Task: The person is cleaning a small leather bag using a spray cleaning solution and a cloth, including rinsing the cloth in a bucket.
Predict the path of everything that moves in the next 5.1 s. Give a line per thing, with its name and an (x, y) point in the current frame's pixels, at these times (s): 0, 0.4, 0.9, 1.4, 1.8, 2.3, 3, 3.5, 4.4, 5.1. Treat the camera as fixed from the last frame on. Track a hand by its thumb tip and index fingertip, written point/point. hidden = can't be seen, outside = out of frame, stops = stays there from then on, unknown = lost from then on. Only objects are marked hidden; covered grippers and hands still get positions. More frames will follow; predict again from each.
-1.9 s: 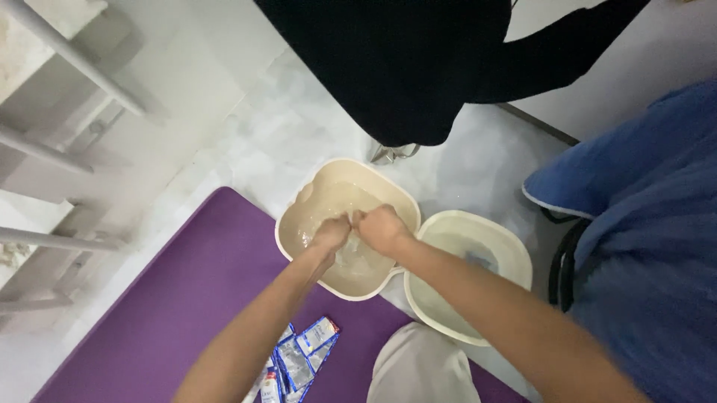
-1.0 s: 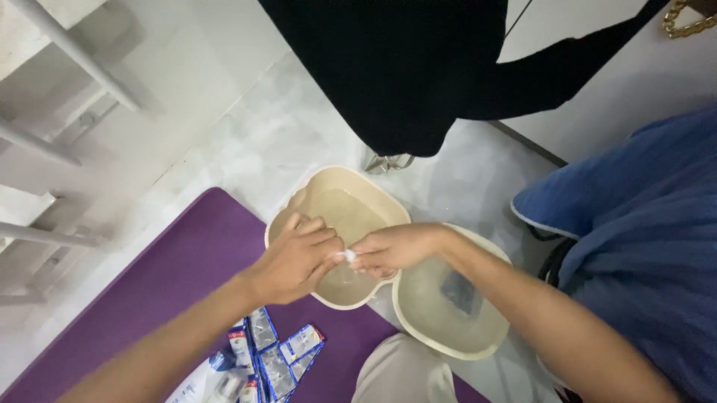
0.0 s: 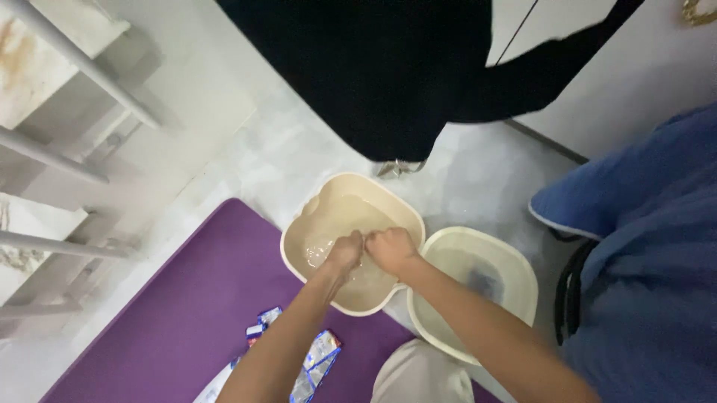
small white cloth: (370, 236) (373, 230) (480, 282) hidden hidden hidden hidden hidden outside hidden
left hand: (358, 233)/(367, 250) (352, 230)/(340, 223) (485, 251)/(492, 259) unknown
right hand: (373, 245)/(377, 244) (378, 244)/(384, 246) (489, 302)/(467, 255) unknown

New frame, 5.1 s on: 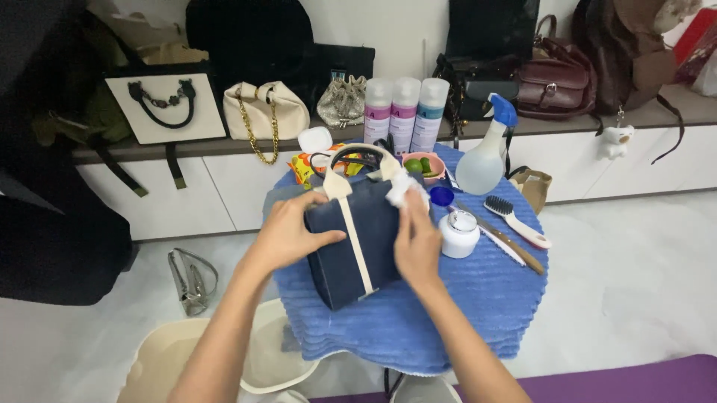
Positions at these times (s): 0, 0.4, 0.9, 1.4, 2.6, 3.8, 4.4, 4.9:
small white cloth: (404, 188) (420, 193) (361, 226) (397, 189) (394, 222) (307, 212) (340, 182) (334, 196)
navy handbag with cream straps: (361, 241) (367, 255) (375, 252) (369, 263) (339, 242) (353, 233) (358, 224) (363, 239)
translucent spray bottle with blue trigger: (483, 157) (483, 157) (483, 157) (483, 157) (483, 157) (494, 152) (526, 237) (516, 297)
left hand: (346, 234)/(329, 203) (382, 189)/(381, 211) (357, 185)/(362, 214) (373, 185)/(374, 214) (320, 197)/(303, 218) (335, 202)/(322, 208) (361, 183)/(346, 174) (362, 187)/(354, 182)
right hand: (404, 210)/(406, 194) (419, 211)/(424, 191) (373, 243)/(356, 223) (425, 205)/(414, 180) (413, 231)/(401, 210) (497, 107)/(504, 100) (495, 154)/(495, 170) (457, 236)/(472, 254)

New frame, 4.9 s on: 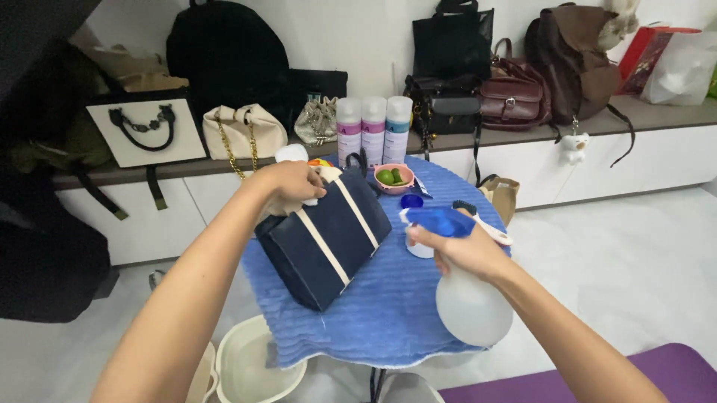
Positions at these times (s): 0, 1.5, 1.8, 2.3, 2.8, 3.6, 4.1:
small white cloth: (300, 204) hidden hidden hidden hidden (270, 282) (271, 269)
navy handbag with cream straps: (325, 240) (304, 262) (295, 253) (290, 248) (320, 273) (329, 247) (328, 236)
translucent spray bottle with blue trigger: (468, 285) (463, 327) (437, 340) (423, 344) (453, 340) (438, 367) (418, 367)
left hand: (325, 194)/(320, 190) (316, 231)/(306, 224) (296, 207)/(288, 205) (293, 199)/(271, 204) (312, 211)/(299, 201) (289, 298)/(284, 235) (296, 283)/(282, 221)
right hand: (405, 229)/(421, 245) (410, 254)/(421, 282) (379, 281)/(390, 293) (364, 274)/(373, 287) (407, 270)/(415, 279) (401, 285)/(403, 320) (375, 290)/(384, 309)

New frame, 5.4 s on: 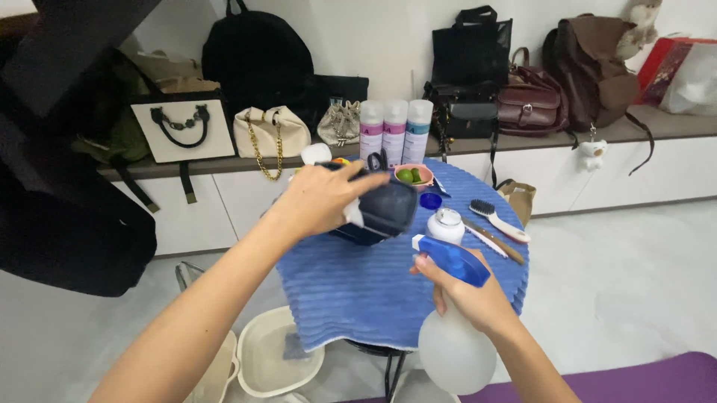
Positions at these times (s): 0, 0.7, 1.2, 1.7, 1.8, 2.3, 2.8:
small white cloth: (353, 213) (287, 226) (293, 229) (298, 242) (294, 247) (228, 169) (249, 213)
navy handbag with cream straps: (370, 209) (332, 214) (338, 214) (341, 214) (342, 220) (331, 215) (331, 210)
translucent spray bottle with blue trigger: (456, 328) (455, 279) (481, 255) (493, 280) (501, 288) (529, 301) (482, 307)
left hand: (333, 204)/(384, 176) (321, 241)/(282, 180) (329, 245)/(290, 181) (324, 210)/(309, 228) (325, 219)/(320, 217) (271, 211)/(283, 216) (301, 264)/(297, 221)
right hand: (415, 255)/(411, 281) (394, 217)/(405, 236) (395, 200)/(395, 181) (434, 215)/(438, 218) (444, 221)/(449, 233) (471, 240)/(475, 249) (431, 255)/(436, 263)

